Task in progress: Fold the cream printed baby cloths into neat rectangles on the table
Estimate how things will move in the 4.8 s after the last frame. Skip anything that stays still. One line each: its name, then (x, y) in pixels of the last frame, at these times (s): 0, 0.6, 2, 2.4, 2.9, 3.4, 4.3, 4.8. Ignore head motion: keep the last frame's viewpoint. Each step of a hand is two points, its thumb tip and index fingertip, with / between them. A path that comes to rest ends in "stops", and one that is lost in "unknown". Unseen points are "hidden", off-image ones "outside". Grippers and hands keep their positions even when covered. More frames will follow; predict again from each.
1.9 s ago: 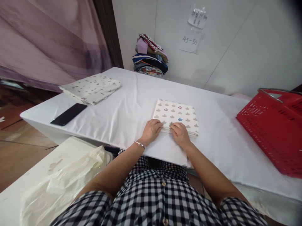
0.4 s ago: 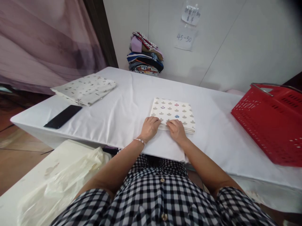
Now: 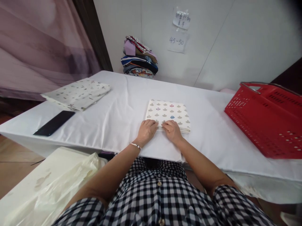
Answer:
left hand: (157, 127)/(159, 125) (158, 126)/(160, 125) (157, 126)/(162, 127) (162, 127)/(164, 126) (163, 126)/(163, 127) (161, 126)/(163, 127) (168, 129)/(168, 129) (169, 129)/(168, 130)
right hand: (164, 126)/(160, 126) (182, 128)/(179, 126) (187, 130)/(183, 130) (184, 130)/(181, 129) (185, 129)/(181, 129) (186, 131)/(181, 129) (180, 130)/(176, 131) (180, 132)/(177, 133)

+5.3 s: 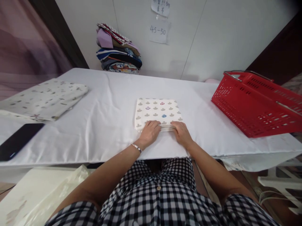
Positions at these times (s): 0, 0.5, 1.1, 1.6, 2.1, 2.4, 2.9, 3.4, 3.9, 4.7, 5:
folded cream printed baby cloth: (159, 114) (158, 113) (158, 115) (163, 115) (166, 115) (167, 115) (163, 117) (162, 115) (164, 115) (170, 115) (170, 115)
left hand: (160, 129)/(161, 129) (158, 129)/(161, 128) (141, 124)/(141, 125) (150, 124)/(147, 127) (153, 106)/(152, 101) (154, 106)/(151, 103) (153, 106)/(150, 103) (150, 105)/(146, 102) (150, 117)/(143, 111) (144, 119)/(148, 111) (143, 117)/(148, 111)
right hand: (174, 129)/(170, 125) (173, 129)/(166, 126) (181, 124)/(178, 123) (183, 113)/(182, 106) (159, 121)/(158, 114) (159, 121)/(158, 114) (169, 107)/(171, 102) (171, 108)/(172, 102) (184, 113)/(184, 109) (164, 136)/(160, 126) (163, 135)/(160, 126)

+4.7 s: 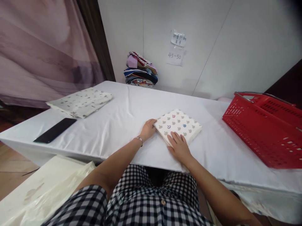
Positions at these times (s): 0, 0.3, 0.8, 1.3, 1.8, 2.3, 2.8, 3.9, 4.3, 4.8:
folded cream printed baby cloth: (178, 127) (177, 127) (177, 126) (177, 126) (177, 127) (176, 127) (176, 133) (169, 127) stops
left hand: (153, 127)/(157, 121) (152, 125)/(157, 120) (152, 124)/(155, 120) (153, 124)/(156, 119) (160, 129)/(163, 126) (158, 122)/(155, 119) (161, 129)/(160, 122) (156, 119)/(154, 112) (166, 137)/(167, 129) (167, 152)/(169, 137)
right hand: (169, 146)/(167, 136) (169, 146)/(167, 136) (168, 145)/(167, 136) (169, 147)/(167, 138) (171, 150)/(169, 140) (173, 152)/(169, 143) (169, 135)/(167, 128) (187, 123)/(188, 123) (187, 125)/(188, 124) (193, 128)/(190, 125)

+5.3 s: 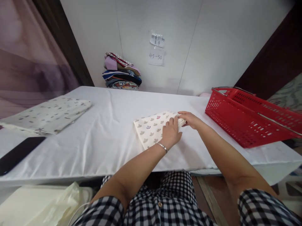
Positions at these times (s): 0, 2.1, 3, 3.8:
folded cream printed baby cloth: (158, 128) (151, 128) stops
left hand: (180, 133)/(177, 117) (133, 133)/(138, 132) (132, 133)/(138, 131) (133, 133)/(135, 135)
right hand: (178, 118)/(177, 113) (157, 138)/(155, 140) (152, 142)/(151, 141) (152, 144)/(151, 144)

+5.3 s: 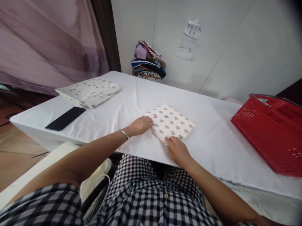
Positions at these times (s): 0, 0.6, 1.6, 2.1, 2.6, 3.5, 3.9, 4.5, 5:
left hand: (151, 125)/(152, 126) (160, 129)/(160, 130) (164, 129)/(164, 127) (165, 130)/(164, 130) (170, 128)/(168, 129) (163, 120)/(166, 116) (166, 122)/(167, 116) (166, 122)/(164, 116) (164, 119)/(162, 114)
right hand: (169, 146)/(165, 139) (185, 137)/(180, 136) (179, 135)/(178, 134) (179, 134)/(176, 135) (179, 138)/(172, 135) (159, 141)/(162, 128) (168, 130)/(167, 125) (173, 131)/(174, 124) (173, 133)/(175, 125)

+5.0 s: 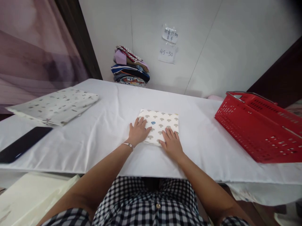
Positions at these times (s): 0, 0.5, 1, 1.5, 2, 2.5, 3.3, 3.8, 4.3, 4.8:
left hand: (150, 127)/(148, 121) (147, 128)/(144, 122) (152, 124)/(148, 116) (153, 122)/(149, 116) (154, 121)/(149, 116) (153, 119)/(148, 113) (152, 119)/(148, 113) (145, 124)/(143, 118) (149, 133)/(148, 124) (147, 143)/(151, 135)
right hand: (160, 141)/(162, 132) (157, 131)/(158, 125) (159, 128)/(162, 122) (162, 128)/(162, 125) (163, 132)/(164, 126) (162, 131)/(163, 125) (163, 121)/(166, 116) (167, 131)/(168, 125) (163, 141)/(162, 133) (158, 149)/(155, 137)

